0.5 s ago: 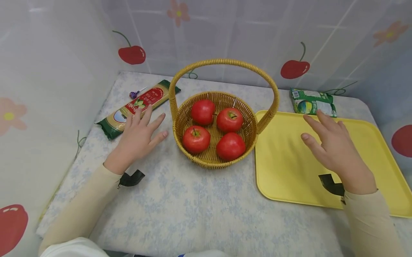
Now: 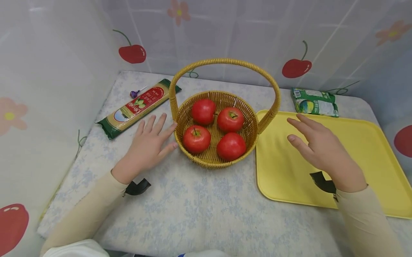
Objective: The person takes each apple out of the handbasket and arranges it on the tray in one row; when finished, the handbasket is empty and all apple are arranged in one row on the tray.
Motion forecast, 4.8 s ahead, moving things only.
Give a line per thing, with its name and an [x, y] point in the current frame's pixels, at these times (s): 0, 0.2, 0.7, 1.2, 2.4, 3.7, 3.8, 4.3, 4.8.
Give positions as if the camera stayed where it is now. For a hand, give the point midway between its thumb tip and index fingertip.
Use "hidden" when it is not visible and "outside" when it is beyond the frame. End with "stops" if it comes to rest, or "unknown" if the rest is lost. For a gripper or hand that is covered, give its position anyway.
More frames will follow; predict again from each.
left hand: [178, 135] [182, 138] [185, 141] stops
right hand: [289, 129] [281, 133] [262, 140] [232, 139] [227, 144] [224, 146] stops

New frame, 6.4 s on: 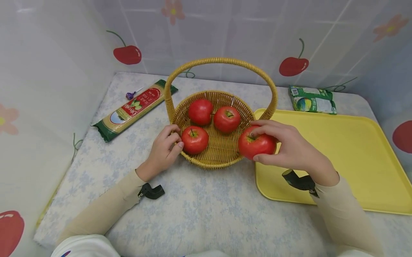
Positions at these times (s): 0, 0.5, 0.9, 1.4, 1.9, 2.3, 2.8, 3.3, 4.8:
red apple: [257, 143] [269, 147] [278, 144] [282, 137] [279, 132] [277, 130] [278, 127] [277, 124] [273, 130]
right hand: [255, 148] [266, 151] [276, 148] [281, 137] [278, 131] [276, 128] [276, 125] stops

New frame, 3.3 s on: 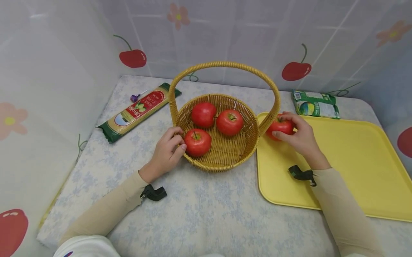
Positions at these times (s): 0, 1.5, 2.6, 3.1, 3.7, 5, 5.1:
right hand: [279, 125] [278, 127] [279, 126] [290, 118] [297, 115] [306, 113] [307, 113]

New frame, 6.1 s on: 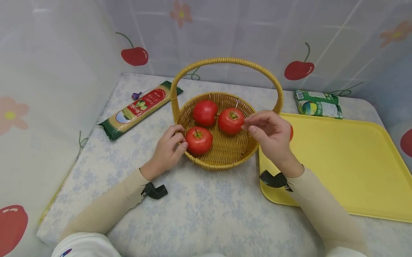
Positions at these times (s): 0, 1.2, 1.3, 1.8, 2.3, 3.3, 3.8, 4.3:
right hand: [251, 124] [204, 125] [202, 126] [197, 138] [198, 140] [200, 147] stops

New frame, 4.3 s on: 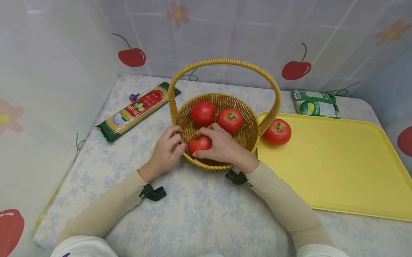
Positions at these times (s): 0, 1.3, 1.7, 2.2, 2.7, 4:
red apple: [200, 146] [199, 146] [200, 146] [200, 146] [202, 145] [262, 145]
right hand: [197, 147] [196, 146] [196, 146] [196, 147] [199, 145] [259, 147]

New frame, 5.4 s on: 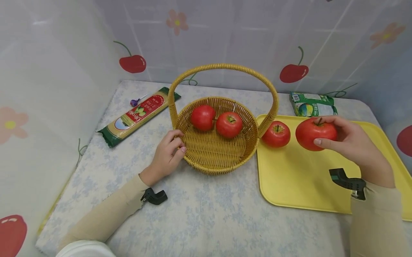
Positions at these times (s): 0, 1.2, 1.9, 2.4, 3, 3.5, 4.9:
red apple: [315, 134] [309, 136] [307, 137] stops
right hand: [317, 132] [308, 134] [308, 134] [309, 135] [307, 135] [306, 135] [325, 124]

